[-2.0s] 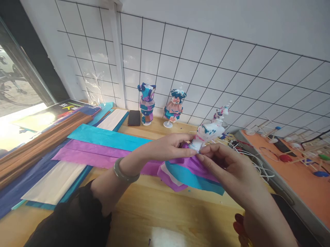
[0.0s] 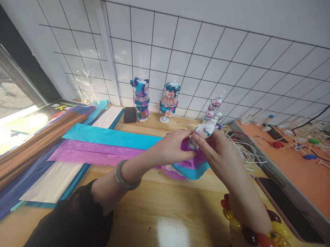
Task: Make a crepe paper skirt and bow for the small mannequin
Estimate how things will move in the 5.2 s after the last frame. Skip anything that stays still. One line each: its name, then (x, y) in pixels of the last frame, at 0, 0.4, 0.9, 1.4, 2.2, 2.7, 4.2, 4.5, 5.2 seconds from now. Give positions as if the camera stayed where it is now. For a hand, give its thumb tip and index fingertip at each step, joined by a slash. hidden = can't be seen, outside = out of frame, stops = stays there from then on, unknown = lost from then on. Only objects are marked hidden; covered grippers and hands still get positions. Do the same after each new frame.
small white mannequin with purple and blue crepe paper skirt: (196, 150) (181, 137) (174, 134) (168, 130) (187, 146) (185, 147) (186, 149) (186, 149) (184, 146)
left hand: (198, 154)/(202, 142) (185, 133)/(184, 124) (180, 125)/(177, 122) unknown
right hand: (193, 137)/(197, 138) (201, 141)/(210, 117) (182, 150)/(176, 149) (175, 154)/(168, 154) (194, 150)/(195, 151) (191, 148)/(191, 151) (193, 149)/(192, 153) (192, 148)/(192, 153) (190, 145)/(191, 141)

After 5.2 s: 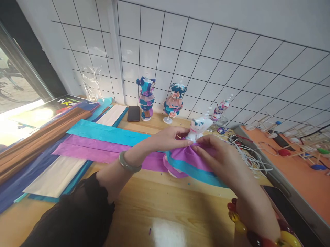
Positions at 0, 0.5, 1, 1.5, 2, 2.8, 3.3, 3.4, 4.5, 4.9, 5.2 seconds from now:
small white mannequin with purple and blue crepe paper skirt: (189, 148) (178, 135) (177, 135) (177, 132) (178, 133) (182, 137) (190, 148) stops
left hand: (193, 144)/(198, 136) (183, 125)/(185, 125) (182, 124)/(183, 125) (182, 121)/(183, 120) (183, 122)/(183, 122) (187, 129)/(189, 126) (192, 142)/(196, 131) (192, 145)/(197, 132) (191, 146)/(198, 130) (191, 148)/(200, 132) (195, 151)/(199, 133)
right hand: (196, 147)/(196, 144) (198, 149)/(188, 138) (193, 147)/(186, 144) (177, 155)/(174, 156) (183, 150)/(180, 144) (179, 157)/(178, 153) (198, 146)/(199, 148) (196, 147)/(199, 153) (196, 151)/(191, 154) (197, 148)/(196, 152) (198, 149)/(195, 149)

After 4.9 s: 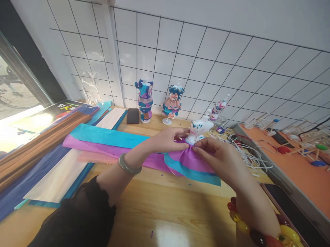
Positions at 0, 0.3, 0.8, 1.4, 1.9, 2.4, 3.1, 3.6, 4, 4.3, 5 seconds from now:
small white mannequin with purple and blue crepe paper skirt: (189, 149) (189, 149) (188, 149) (188, 149) (188, 148) (188, 149) (187, 146) (180, 133) (180, 131) (182, 130) (187, 135)
left hand: (190, 148)/(198, 132) (194, 151)/(197, 133) (191, 148)/(197, 133) (191, 148)/(197, 133) (190, 147)/(196, 134) (190, 148)/(197, 135) (191, 144)/(193, 129) (184, 126)/(180, 116) (181, 123)/(179, 113) (182, 123)/(181, 110) (187, 130)/(185, 113)
right hand: (196, 148)/(195, 152) (197, 149)/(194, 149) (196, 149)/(195, 150) (197, 149)/(194, 152) (194, 150)/(190, 153) (195, 149)/(194, 150) (194, 146)/(190, 143) (190, 147)/(198, 125) (187, 148)/(196, 124) (187, 148)/(195, 123) (198, 149)/(210, 124)

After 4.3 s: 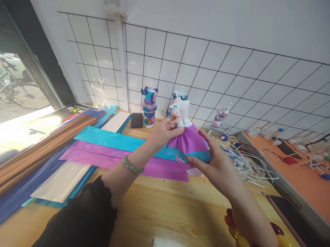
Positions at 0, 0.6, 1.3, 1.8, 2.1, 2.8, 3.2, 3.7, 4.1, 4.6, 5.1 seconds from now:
small white mannequin with purple and blue crepe paper skirt: (186, 136) (190, 141) (197, 156) (197, 155) (199, 152) (198, 153) (197, 152) (196, 151) (195, 152) (191, 146) (188, 144)
left hand: (185, 129)/(185, 117) (190, 136)/(188, 119) (200, 155)/(196, 124) (201, 159)/(198, 127) (202, 154)/(200, 142) (202, 152)/(200, 147) (199, 151)/(197, 143) (200, 151)/(200, 144) (197, 150)/(201, 140) (194, 140)/(192, 129) (188, 133)/(186, 127)
right hand: (190, 154)/(198, 130) (201, 155)/(213, 131) (200, 155)/(196, 148) (202, 155)/(198, 152) (205, 152)/(199, 150) (203, 151)/(197, 149) (201, 152)/(195, 148) (200, 152)/(194, 148) (198, 152)/(193, 148) (202, 147)/(203, 132) (207, 146)/(204, 133)

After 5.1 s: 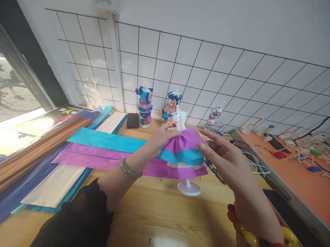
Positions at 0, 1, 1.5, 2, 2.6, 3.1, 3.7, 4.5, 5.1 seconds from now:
small white mannequin with purple and blue crepe paper skirt: (183, 143) (176, 139) (173, 132) (174, 132) (174, 132) (171, 128) (168, 125) stops
black and yellow scissors: hidden (206, 163) (206, 163) (206, 163) (213, 161) (220, 141) (195, 149) (188, 148) (187, 146)
left hand: (183, 132)/(181, 126) (176, 128)/(175, 124) (170, 122)/(171, 121) (172, 123)/(171, 120) (169, 121)/(168, 124) unknown
right hand: (201, 144)/(198, 131) (211, 150)/(215, 125) (221, 149)/(218, 148) (217, 173)/(219, 174) (217, 165)/(217, 164) (219, 142)/(219, 150) (200, 147)/(193, 156) (192, 143)/(188, 155) (191, 141)/(189, 154)

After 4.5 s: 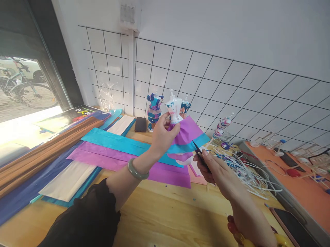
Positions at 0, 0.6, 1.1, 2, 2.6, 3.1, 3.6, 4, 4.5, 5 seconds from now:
small white mannequin with purple and blue crepe paper skirt: (179, 132) (179, 132) (179, 132) (179, 132) (181, 133) (183, 135) (184, 137) (185, 137) (187, 138) (188, 139)
left hand: (180, 124)/(174, 113) (180, 124)/(175, 113) (180, 124)/(175, 113) (180, 124)/(174, 112) (181, 126)/(176, 113) (184, 127)/(178, 114) (186, 130)/(181, 115) (187, 131)/(182, 116) (189, 132)/(184, 116) (191, 133)/(185, 116)
right hand: (202, 151)/(197, 163) (202, 149)/(198, 162) (201, 149)/(197, 161) (202, 148)/(196, 160) (201, 148)/(197, 161) (202, 148)/(200, 163) (202, 147)/(206, 164) (202, 147)/(208, 165) stops

